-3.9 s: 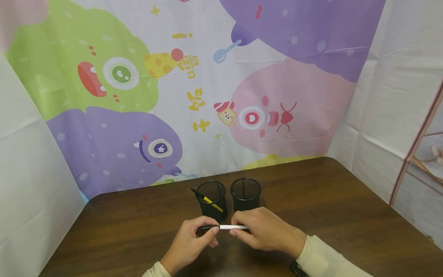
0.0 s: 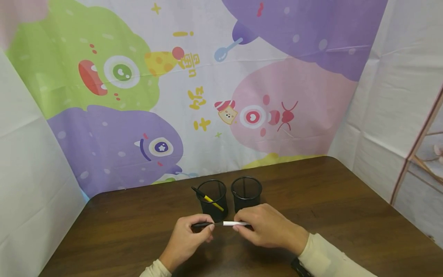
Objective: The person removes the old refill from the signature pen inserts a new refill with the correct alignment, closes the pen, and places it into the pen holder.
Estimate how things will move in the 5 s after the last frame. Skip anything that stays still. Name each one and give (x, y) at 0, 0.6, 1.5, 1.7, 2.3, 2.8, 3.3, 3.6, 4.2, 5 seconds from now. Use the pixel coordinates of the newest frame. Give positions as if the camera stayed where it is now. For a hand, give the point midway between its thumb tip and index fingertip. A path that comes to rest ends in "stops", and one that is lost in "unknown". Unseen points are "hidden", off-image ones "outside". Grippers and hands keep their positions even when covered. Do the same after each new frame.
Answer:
left hand: (213, 221) (212, 221) (209, 220) (209, 220) (206, 218) stops

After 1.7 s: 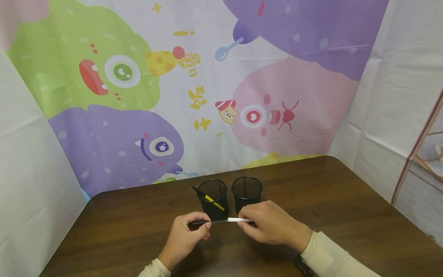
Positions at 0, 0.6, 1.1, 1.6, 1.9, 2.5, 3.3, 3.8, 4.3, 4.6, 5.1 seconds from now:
white pen barrel: (238, 220) (239, 220) (239, 220) (239, 220) (239, 220) (239, 222) (239, 225) (240, 230) (240, 231) (241, 233) (241, 236)
right hand: (239, 220) (240, 220) (240, 219) (240, 220) (240, 220) (241, 222) (240, 225) (242, 229) (243, 231) stops

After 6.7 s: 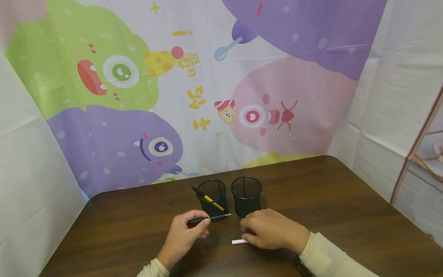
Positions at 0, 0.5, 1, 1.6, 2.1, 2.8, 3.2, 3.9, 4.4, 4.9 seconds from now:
thin pen refill: (220, 216) (220, 217) (222, 218) (224, 220) (224, 221) (225, 222) stops
left hand: (209, 216) (209, 216) (210, 217) (212, 218) (213, 219) (214, 220) stops
right hand: (242, 232) (240, 229) (238, 226) (234, 219) (232, 221) stops

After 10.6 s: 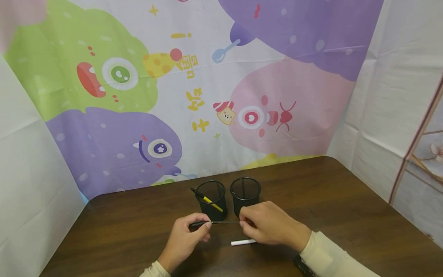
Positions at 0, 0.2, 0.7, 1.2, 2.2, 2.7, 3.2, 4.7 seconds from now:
thin pen refill: (228, 222) (228, 222) (229, 223) (229, 225) (232, 229) (234, 232) stops
right hand: (241, 220) (241, 220) (242, 222) (241, 223) (242, 225) (242, 226) (245, 228) (247, 228)

